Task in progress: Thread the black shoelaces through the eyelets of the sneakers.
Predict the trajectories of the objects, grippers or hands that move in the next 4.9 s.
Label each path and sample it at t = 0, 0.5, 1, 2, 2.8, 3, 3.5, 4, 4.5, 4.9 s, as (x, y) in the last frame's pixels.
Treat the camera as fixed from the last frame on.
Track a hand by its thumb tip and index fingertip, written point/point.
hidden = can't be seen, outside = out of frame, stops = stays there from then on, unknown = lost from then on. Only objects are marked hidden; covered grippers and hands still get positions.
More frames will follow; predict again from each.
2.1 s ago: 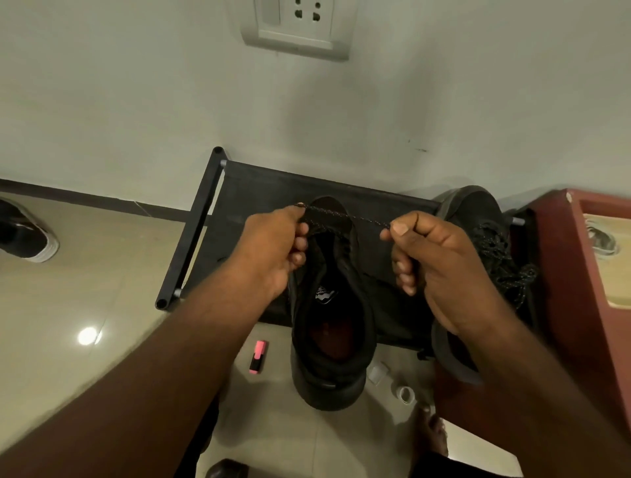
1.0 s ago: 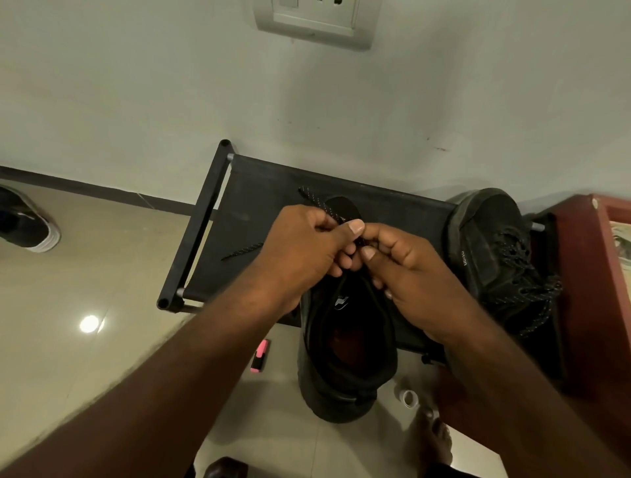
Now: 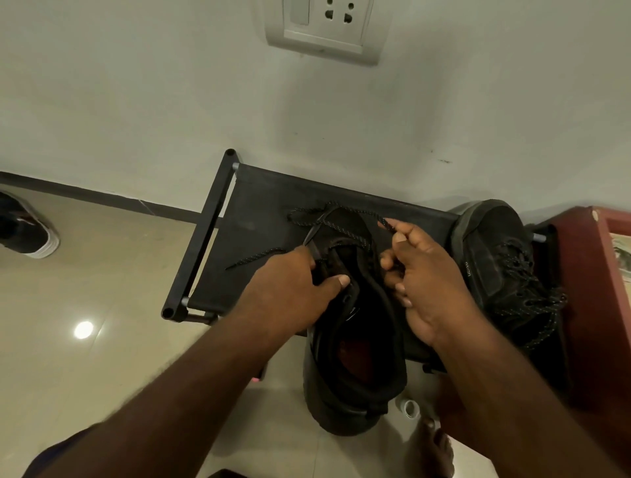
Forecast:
black sneaker: (352, 320) (349, 319) (347, 321) (344, 323) (341, 322) (342, 323) (340, 324) (338, 323) (339, 321) (335, 327)
black speckled shoelace: (345, 223) (362, 187) (332, 217) (330, 219) (325, 218) (324, 223) (323, 222) (325, 223) (322, 225) (327, 224)
left hand: (348, 274)/(324, 272) (335, 275)/(324, 263) (335, 279)/(319, 271) (332, 276)/(316, 272) (333, 275)/(316, 273) (332, 277)/(315, 277) (333, 280)/(317, 272) (325, 282)/(317, 271) (302, 265)/(307, 266) (303, 258)/(311, 246)
right hand: (395, 237)/(379, 220) (472, 160)/(469, 164) (345, 224)/(352, 222) (326, 244)/(338, 243) (322, 251)/(334, 252) (326, 251)/(331, 252) (327, 258)/(329, 257) (327, 256)/(331, 258) (324, 246)/(342, 260) (318, 268)/(331, 273)

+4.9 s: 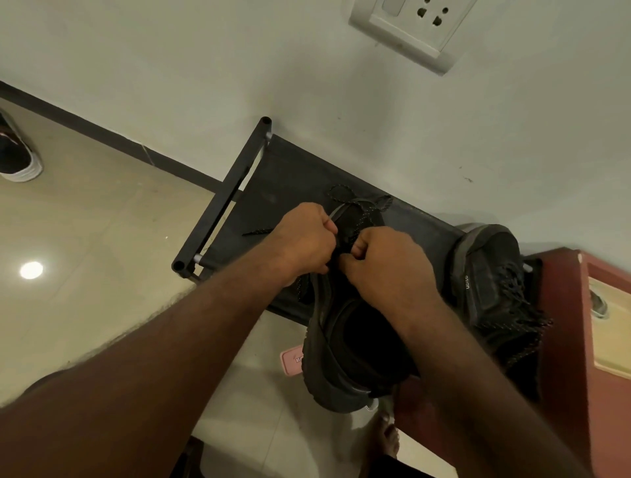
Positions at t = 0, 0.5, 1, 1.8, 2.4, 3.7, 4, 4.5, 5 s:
black speckled shoelace: (359, 213) (365, 220) (369, 223) (370, 219) (381, 240) (373, 253) (404, 271) (430, 260) (431, 260)
left hand: (326, 240)/(338, 231) (353, 255)/(348, 238) (358, 252)/(365, 254) (350, 238)/(360, 231) (350, 239)/(359, 234) (347, 239)/(352, 233) stops
right hand: (340, 253)/(353, 261) (379, 240)/(369, 258) (379, 253)/(373, 246) (369, 246)/(367, 253) (409, 228)/(403, 229) (387, 251)/(395, 268) (422, 254)/(454, 299) (494, 224)/(509, 282) (509, 221)/(515, 281)

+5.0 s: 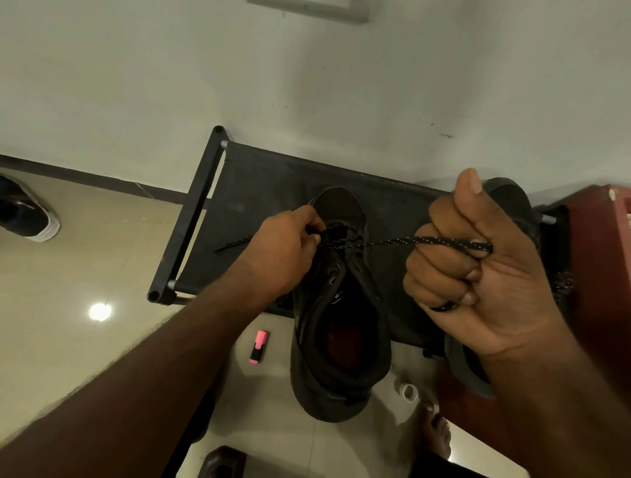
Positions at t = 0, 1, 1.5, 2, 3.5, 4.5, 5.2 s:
black speckled shoelace: (379, 242) (337, 257) (343, 180) (352, 214) (374, 224) (373, 222) (363, 223)
left hand: (316, 230)/(325, 223) (311, 222)/(312, 231) (259, 180)/(261, 167) (328, 180)/(336, 198) (363, 254)/(366, 239) stops
right hand: (457, 177)/(480, 248) (371, 215)/(367, 223) (421, 189)/(416, 162) (379, 225)/(362, 211) (369, 225)/(372, 227) (365, 231)/(368, 230) (363, 231)/(362, 229)

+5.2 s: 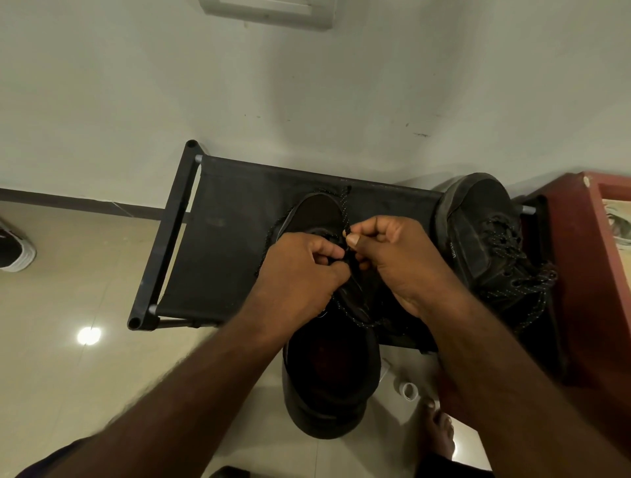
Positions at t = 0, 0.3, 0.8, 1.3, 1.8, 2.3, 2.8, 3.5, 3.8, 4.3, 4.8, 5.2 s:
black speckled shoelace: (346, 229) (340, 232) (342, 236) (345, 241) (358, 244) (354, 253) (369, 259) (363, 260) (350, 251) (352, 247) (336, 260) (337, 256)
left hand: (346, 263)/(347, 248) (347, 264)/(345, 254) (343, 258)/(349, 251) (345, 256)/(362, 263) (350, 264)/(356, 253) (347, 263)/(352, 250) (348, 263)/(353, 251) (351, 262)/(337, 234) (351, 261)/(331, 225) (350, 260)/(330, 226) (292, 230)/(293, 246) (327, 258)/(305, 273)
right hand: (347, 237)/(345, 235) (346, 242)/(345, 240) (352, 241)/(354, 254) (353, 254)/(352, 268) (393, 233)/(382, 244) (369, 252)/(377, 263) (413, 181)/(422, 222) (385, 204)/(395, 234) (359, 247)/(374, 253) (361, 220)/(373, 236) (380, 254)/(383, 243) (358, 242)/(369, 258)

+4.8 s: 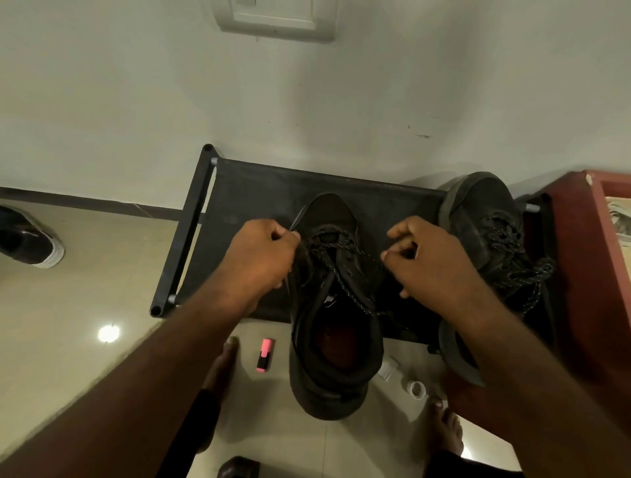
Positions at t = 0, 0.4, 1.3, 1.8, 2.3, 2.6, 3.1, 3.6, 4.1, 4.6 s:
black speckled shoelace: (340, 254) (341, 251) (330, 254) (330, 253) (311, 243) (254, 239) (335, 226) (321, 215) (300, 210) (332, 212)
left hand: (299, 227)/(300, 242) (332, 252)/(311, 267) (308, 247)/(307, 259) (297, 248)/(310, 248) (197, 199)/(182, 181) (345, 252)/(360, 237) (317, 205)/(327, 191) (289, 206)/(268, 183) (368, 241)/(352, 261) (336, 225)/(334, 235)
right hand: (383, 250)/(386, 239) (360, 237)/(371, 253) (357, 247)/(353, 254) (356, 247)/(349, 255) (393, 206)/(377, 205) (338, 230)/(342, 254) (365, 219)/(350, 224) (373, 209)/(356, 218) (371, 211)/(356, 202) (366, 198)/(351, 195)

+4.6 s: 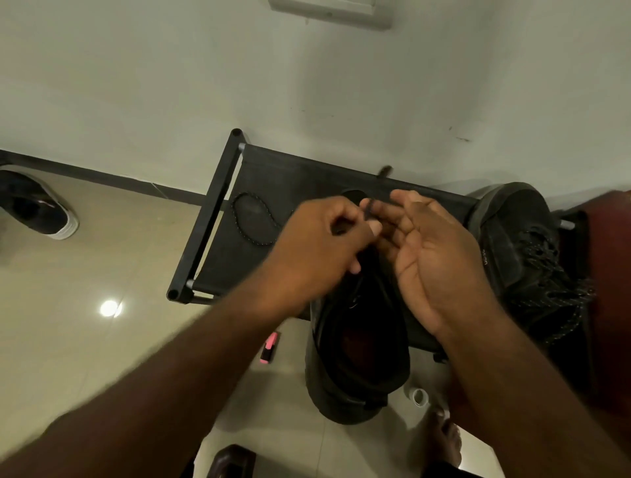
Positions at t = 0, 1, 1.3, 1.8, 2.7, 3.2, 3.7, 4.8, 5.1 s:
black speckled shoelace: (367, 211) (323, 220) (323, 219) (324, 224) (332, 215) (338, 235) (329, 233) (313, 226) (312, 217)
left hand: (372, 225)/(368, 235) (331, 239)/(330, 234) (334, 243)/(331, 239) (331, 233)/(333, 248) (344, 230)/(342, 242) (338, 262)/(325, 269) (338, 272)/(323, 277) (334, 274)/(323, 273) (333, 276)/(333, 261)
right hand: (405, 200)/(389, 195) (352, 261)/(332, 248) (354, 262)/(333, 254) (357, 262)/(336, 254) (343, 239)/(338, 231) (357, 232)/(358, 230) (338, 243)/(350, 237) (327, 261)/(349, 248) (342, 259)/(349, 255)

